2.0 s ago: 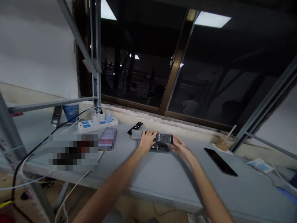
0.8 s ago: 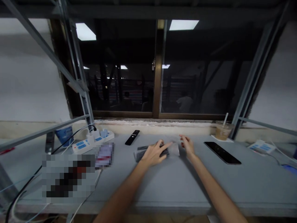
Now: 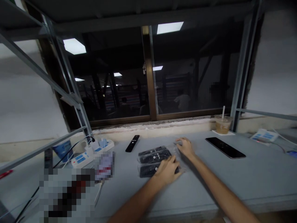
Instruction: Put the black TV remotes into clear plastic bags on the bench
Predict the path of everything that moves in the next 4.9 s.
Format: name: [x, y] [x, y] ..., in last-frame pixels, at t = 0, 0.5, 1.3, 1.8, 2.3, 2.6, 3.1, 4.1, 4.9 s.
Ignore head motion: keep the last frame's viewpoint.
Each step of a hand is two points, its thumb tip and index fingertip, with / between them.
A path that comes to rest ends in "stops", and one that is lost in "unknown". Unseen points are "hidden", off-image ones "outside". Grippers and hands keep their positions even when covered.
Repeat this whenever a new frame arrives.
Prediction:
black TV remote in clear plastic bag: [157, 169] [156, 168] [154, 156] stops
black TV remote: [132, 143] [132, 143] [132, 143] [132, 143] [134, 145] [137, 137] [177, 145] [179, 137] [177, 140]
clear plastic bag: [175, 149] [180, 153] [176, 150] [174, 128] [153, 147] [155, 147] [154, 146] [156, 152] [152, 152]
left hand: [184, 173]/[179, 169] [182, 178]/[174, 151] [168, 155]/[162, 146] [148, 142]/[145, 137] [136, 148]/[134, 142] [138, 141]/[136, 135] [172, 155]/[175, 146] [175, 159]/[171, 151] [156, 149]/[159, 148]
right hand: [178, 143]/[176, 141] [170, 149]/[168, 148] [183, 148]/[180, 144] [183, 137]/[181, 132] [168, 147]/[165, 147] [167, 145]/[165, 146] [181, 133]/[175, 136] [191, 137]/[185, 137] [185, 138]/[183, 137]

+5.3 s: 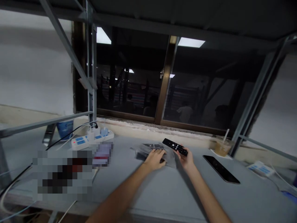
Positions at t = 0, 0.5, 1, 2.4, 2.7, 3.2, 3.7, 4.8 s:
black TV remote: [175, 147] [174, 147] [174, 144] [176, 140] [177, 139] [177, 147] [175, 148] [163, 154]
clear plastic bag: [148, 153] [147, 154] [140, 153] [137, 152] [134, 153] [138, 153] [139, 152] [140, 157]
left hand: [165, 162]/[166, 157] [164, 158]/[165, 159] [159, 153]/[159, 149] [155, 150]/[155, 148] [153, 149]/[155, 147] [155, 151]/[158, 145] [160, 156]/[160, 150] [161, 158]/[165, 152]
right hand: [182, 148]/[181, 146] [178, 150]/[179, 145] [180, 147]/[179, 142] [179, 149]/[175, 143] [180, 147]/[177, 142] [187, 144]/[188, 142] [184, 143]/[185, 141] [162, 152]/[162, 150]

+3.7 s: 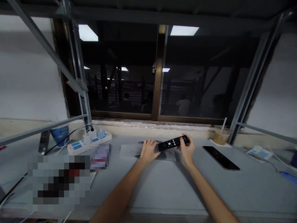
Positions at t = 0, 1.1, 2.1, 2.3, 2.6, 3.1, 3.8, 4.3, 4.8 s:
black TV remote: [173, 143] [161, 150] [166, 143] [166, 143] [160, 147] [153, 152] [150, 160] [153, 164] [151, 165]
clear plastic bag: [138, 150] [139, 156] [155, 148] [156, 148] [155, 149] [154, 151] [154, 159] [158, 163] [156, 165]
left hand: [159, 152]/[159, 146] [160, 154]/[163, 148] [160, 149]/[160, 142] [162, 149]/[161, 142] [162, 151]/[162, 143] [165, 156]/[165, 145] [166, 155]/[166, 150] [176, 166]/[175, 163] [176, 168]/[172, 165]
right hand: [181, 137]/[182, 135] [160, 148]/[160, 145] [178, 136]/[172, 140] [177, 138]/[172, 135] [172, 143]/[171, 136] [166, 152]/[163, 142] [175, 140]/[173, 137] [179, 140]/[178, 139] [175, 143]/[173, 141]

